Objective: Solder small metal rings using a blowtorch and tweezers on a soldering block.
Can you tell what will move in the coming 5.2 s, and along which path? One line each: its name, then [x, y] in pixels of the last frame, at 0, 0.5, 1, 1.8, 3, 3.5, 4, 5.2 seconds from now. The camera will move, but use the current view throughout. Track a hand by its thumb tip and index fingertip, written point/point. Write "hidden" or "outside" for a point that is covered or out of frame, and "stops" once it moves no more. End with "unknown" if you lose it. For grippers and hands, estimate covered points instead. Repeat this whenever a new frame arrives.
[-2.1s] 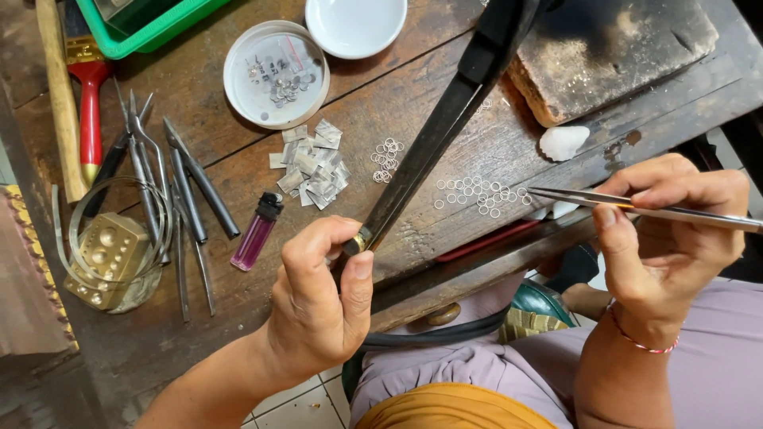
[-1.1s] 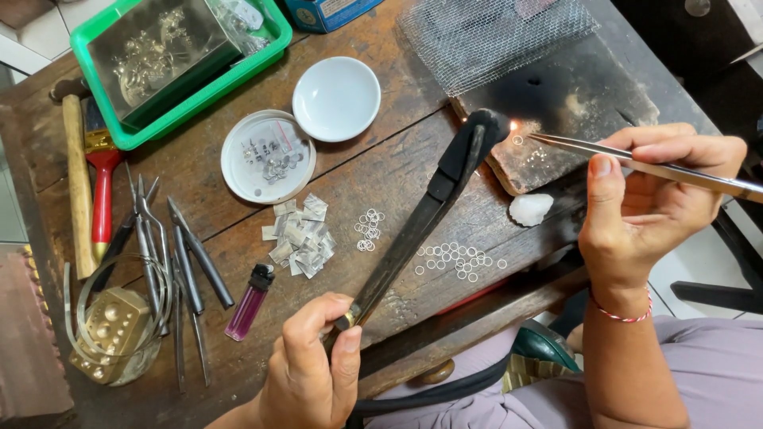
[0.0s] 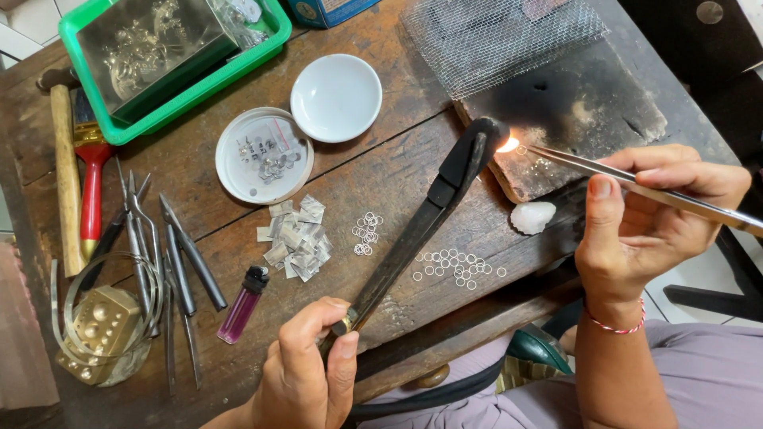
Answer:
black blowtorch: [426, 219] [426, 220] [428, 220] [419, 211] [417, 205] [445, 217] [456, 219] [420, 209]
steel tweezers: [650, 191] [645, 197] [640, 199] [672, 257] [695, 249] [636, 201] [634, 203] [593, 225]
small silver ring: [522, 150] [520, 150] [520, 155] [570, 183] [580, 182] [541, 136] hidden [496, 162]
left hand: [346, 342]/[332, 306] [346, 342]/[331, 305] [350, 342]/[337, 305] [349, 334]/[336, 296] [349, 335]/[330, 295] [363, 339]/[350, 300] [367, 342]/[354, 305] [343, 348]/[317, 312]
right hand: [607, 167]/[650, 179] [601, 173]/[648, 185] [593, 176]/[638, 189] [643, 231]/[685, 256] [666, 223]/[703, 247] [602, 177]/[641, 198] [601, 179]/[636, 197] [555, 203]/[588, 216]

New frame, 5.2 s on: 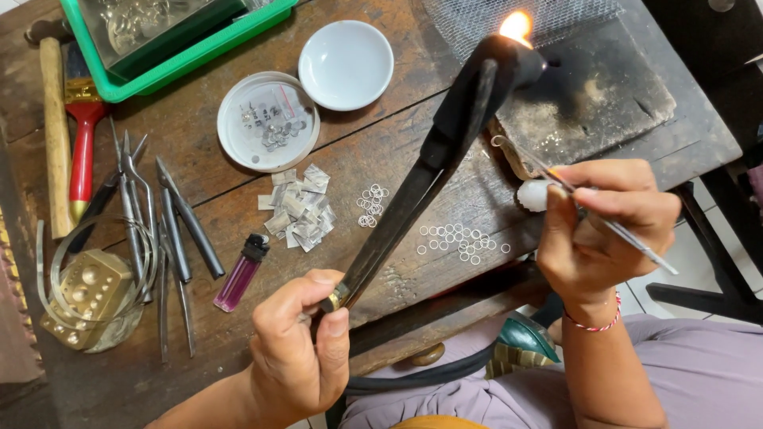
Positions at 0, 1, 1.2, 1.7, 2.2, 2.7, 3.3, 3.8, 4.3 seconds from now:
black blowtorch: [420, 185] [421, 172] [424, 168] [436, 185] [439, 200] [454, 206] [428, 186] [422, 190] [459, 209]
steel tweezers: [590, 205] [619, 271] [607, 288] [650, 162] [647, 169] [654, 184] [637, 251] [669, 237] [644, 203]
small silver ring: [505, 248] [505, 248] [501, 240] [531, 123] [533, 122] [546, 123] [560, 175] [576, 163] [561, 135]
left hand: [337, 321]/[311, 285] [343, 301]/[324, 263] [342, 303]/[323, 263] [348, 313]/[332, 272] [353, 315]/[340, 278] [363, 316]/[352, 277] [354, 306]/[339, 269] [348, 310]/[332, 272] [366, 319]/[359, 282]
right hand: [554, 184]/[585, 196] [571, 254]/[607, 259] [555, 265]/[589, 273] [607, 140]/[636, 153] [608, 151]/[641, 159] [620, 160]/[655, 173] [609, 229]/[646, 249] [644, 213]/[677, 236] [618, 177]/[648, 197]

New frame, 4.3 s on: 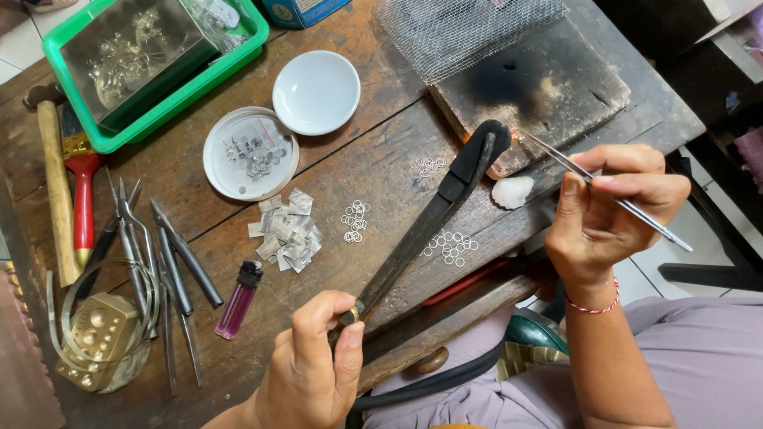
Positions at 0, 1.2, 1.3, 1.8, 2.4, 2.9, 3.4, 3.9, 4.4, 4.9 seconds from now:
black blowtorch: [432, 217] [434, 221] [434, 221] [372, 200] [436, 219] [359, 194] [420, 211] [388, 188] stops
steel tweezers: [606, 191] [605, 195] [606, 195] [603, 196] [603, 198] [594, 200] [581, 198] [486, 218] [572, 226] [566, 261]
small silver ring: [519, 135] [518, 140] [519, 140] [517, 140] [518, 138] [512, 140] [505, 139] [421, 177] hidden hidden
left hand: [353, 334]/[342, 298] [354, 335]/[341, 302] [354, 336]/[342, 301] [322, 338]/[294, 306] [356, 335]/[343, 302] [313, 339]/[285, 308] [351, 333]/[334, 299] [327, 331]/[306, 294] [321, 328]/[302, 291] [323, 323]/[303, 288]
right hand: [577, 169]/[608, 185] [575, 175]/[607, 190] [574, 174]/[606, 189] [565, 175]/[599, 187] [571, 178]/[604, 191] [558, 178]/[591, 191] [548, 177]/[576, 189] [459, 202]/[466, 210] [529, 212]/[566, 220] [522, 251]/[555, 255]

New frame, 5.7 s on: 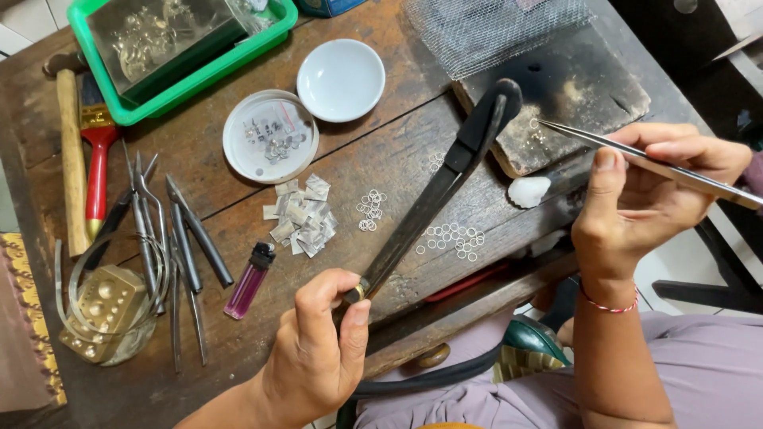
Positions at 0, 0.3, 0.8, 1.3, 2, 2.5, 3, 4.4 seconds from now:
black blowtorch: [438, 187] [441, 194] [442, 199] [446, 200] [442, 197] [421, 193] [423, 186] [447, 203]
steel tweezers: [653, 164] [631, 160] [627, 163] [628, 174] [624, 173] [629, 169] [647, 220] [648, 189]
small silver ring: [534, 123] [523, 125] [521, 127] [524, 135] [519, 132] [523, 131] [552, 157] [545, 135]
left hand: [361, 316]/[343, 276] [363, 316]/[346, 278] [365, 317]/[348, 280] [368, 313]/[355, 280] [363, 318]/[348, 281] [350, 320]/[330, 284] [359, 306]/[344, 272] [370, 321]/[358, 285]
right hand: [617, 141]/[665, 156] [598, 143]/[640, 153] [595, 147]/[637, 157] [590, 155]/[631, 166] [590, 157]/[629, 167] [598, 153]/[639, 162] [623, 194]/[675, 223] [613, 163]/[667, 188]

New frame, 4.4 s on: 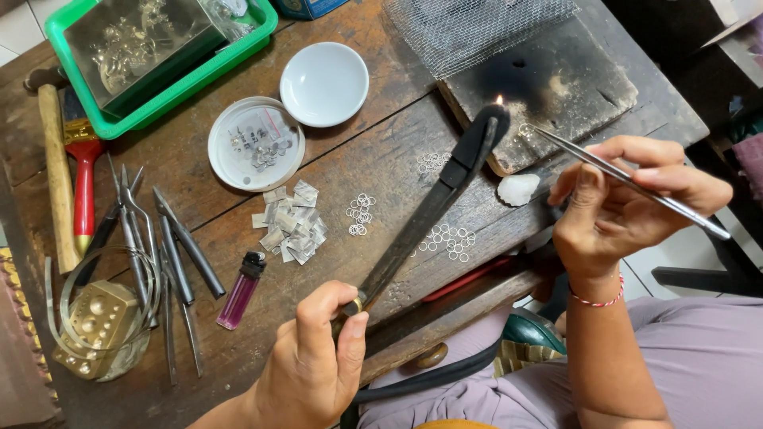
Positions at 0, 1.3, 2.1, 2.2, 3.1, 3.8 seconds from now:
black blowtorch: [432, 203] [449, 212] [445, 211] [447, 212] [403, 184] [405, 178]
steel tweezers: [632, 182] [615, 192] [602, 193] [604, 193] [588, 226] [568, 243]
left hand: [357, 326]/[344, 290] [363, 327]/[352, 296] [362, 328]/[353, 298] [362, 332]/[352, 300] [332, 318]/[311, 286] [333, 317]/[311, 282]
right hand: [596, 157]/[650, 182] [582, 170]/[627, 193] [567, 171]/[610, 188] [566, 169]/[610, 188] [564, 216]/[599, 233] [524, 234]/[572, 238]

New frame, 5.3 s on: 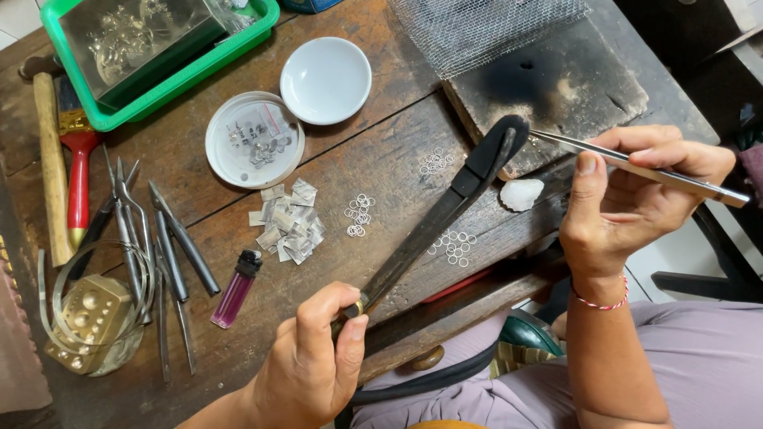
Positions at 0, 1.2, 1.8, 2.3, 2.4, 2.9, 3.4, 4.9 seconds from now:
black blowtorch: [445, 209] [431, 200] [410, 175] [412, 179] [413, 179] [415, 195] [433, 203] [376, 204]
steel tweezers: [638, 166] [633, 174] [630, 236] [614, 235] [614, 236] [640, 179] [618, 186] [614, 195]
small silver ring: [528, 132] [534, 116] [554, 164] [539, 167] [539, 169] [548, 114] [530, 124] [527, 128]
left hand: [356, 328]/[346, 292] [353, 326]/[340, 291] [337, 307]/[319, 270] [340, 315]/[321, 275] [339, 314]/[322, 276] [336, 325]/[313, 287] [350, 325]/[334, 287] [313, 344]/[283, 321]
right hand: [598, 144]/[645, 159] [609, 156]/[635, 169] [612, 214]/[638, 236] [594, 218]/[620, 235] [593, 218]/[621, 235] [615, 152]/[643, 174] [592, 164]/[623, 182] [587, 169]/[618, 190]

